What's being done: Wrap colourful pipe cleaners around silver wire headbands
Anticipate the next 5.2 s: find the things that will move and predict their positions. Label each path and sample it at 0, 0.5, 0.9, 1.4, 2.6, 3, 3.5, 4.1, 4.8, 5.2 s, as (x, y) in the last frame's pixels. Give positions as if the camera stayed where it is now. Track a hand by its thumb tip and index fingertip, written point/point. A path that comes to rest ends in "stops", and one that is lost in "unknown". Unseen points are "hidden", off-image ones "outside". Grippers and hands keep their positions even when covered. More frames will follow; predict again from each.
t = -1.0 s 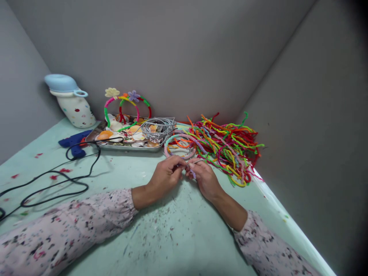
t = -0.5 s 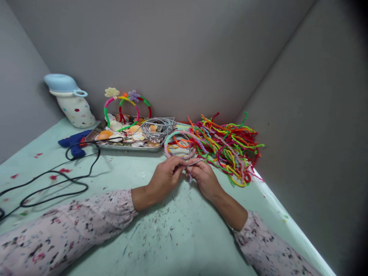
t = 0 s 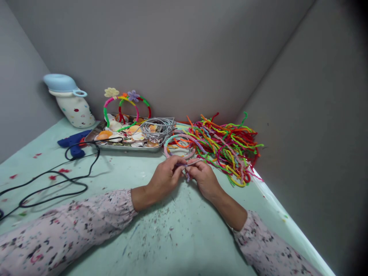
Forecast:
wire headband wrapped in pastel pipe cleaners: (182, 149) (182, 148) (183, 149) (184, 150) (183, 155) (184, 157) (182, 154) stops
left hand: (183, 167)/(187, 165) (182, 166)/(184, 165) (183, 167)/(185, 165) (184, 167)/(185, 171) (181, 163)/(180, 169) (182, 164)/(180, 170) (181, 162)/(179, 166) (185, 165)/(183, 166) stops
right hand: (186, 168)/(186, 165) (185, 167)/(186, 166) (185, 167)/(187, 166) (186, 168)/(188, 167) (184, 169)/(184, 171) (184, 166)/(182, 168) (189, 164)/(187, 171) (190, 161)/(186, 172) (189, 162)/(187, 168) (189, 162)/(187, 167)

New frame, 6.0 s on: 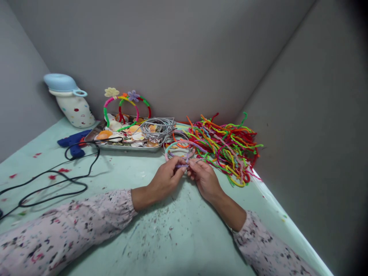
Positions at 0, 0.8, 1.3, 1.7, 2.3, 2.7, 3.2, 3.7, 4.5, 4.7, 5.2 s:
wire headband wrapped in pastel pipe cleaners: (183, 154) (183, 154) (183, 154) (182, 154) (180, 151) (181, 151) (180, 153) (178, 151) (177, 149) (177, 150) (180, 153)
right hand: (190, 161)/(188, 165) (192, 160)/(188, 162) (192, 159)/(189, 164) (191, 160)/(189, 167) (198, 158)/(193, 163) (196, 159)/(188, 161) (194, 160)/(189, 164) (190, 163)/(189, 166) (189, 166)/(190, 169) stops

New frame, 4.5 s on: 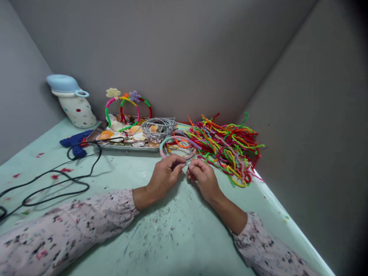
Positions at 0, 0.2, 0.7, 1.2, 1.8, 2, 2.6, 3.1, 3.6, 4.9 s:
wire headband wrapped in pastel pipe cleaners: (178, 150) (178, 150) (181, 153) (184, 156) (184, 155) (184, 155) (182, 154) (180, 151) (181, 151) (183, 152)

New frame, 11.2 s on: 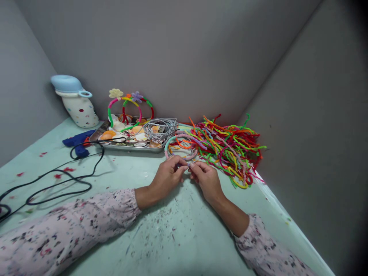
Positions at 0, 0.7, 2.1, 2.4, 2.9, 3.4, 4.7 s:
right hand: (191, 163)/(190, 172) (191, 165)/(191, 170) (195, 163)/(193, 165) (195, 164)/(195, 168) (195, 161)/(194, 166) (192, 162)/(192, 171) (191, 165)/(189, 167)

